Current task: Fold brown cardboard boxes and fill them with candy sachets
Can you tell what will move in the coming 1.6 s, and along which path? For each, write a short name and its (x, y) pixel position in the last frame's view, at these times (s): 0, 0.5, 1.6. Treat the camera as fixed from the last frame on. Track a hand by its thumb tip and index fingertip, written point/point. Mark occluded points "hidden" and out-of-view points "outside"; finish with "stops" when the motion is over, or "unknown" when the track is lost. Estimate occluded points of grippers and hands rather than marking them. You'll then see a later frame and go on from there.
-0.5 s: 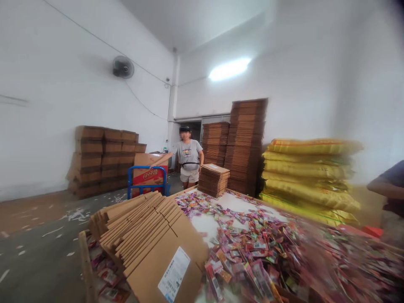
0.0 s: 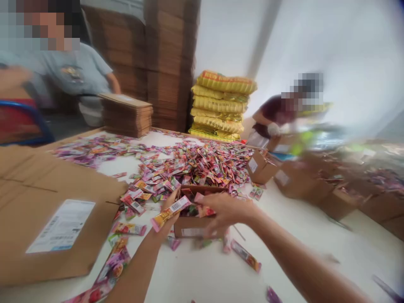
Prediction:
small brown cardboard box with label: (199, 212) (212, 210) (205, 212)
few pink and orange candy sachets: hidden (108, 247) (205, 188)
right hand: (205, 227)/(197, 205) (221, 226)/(216, 224) (210, 221)/(206, 218)

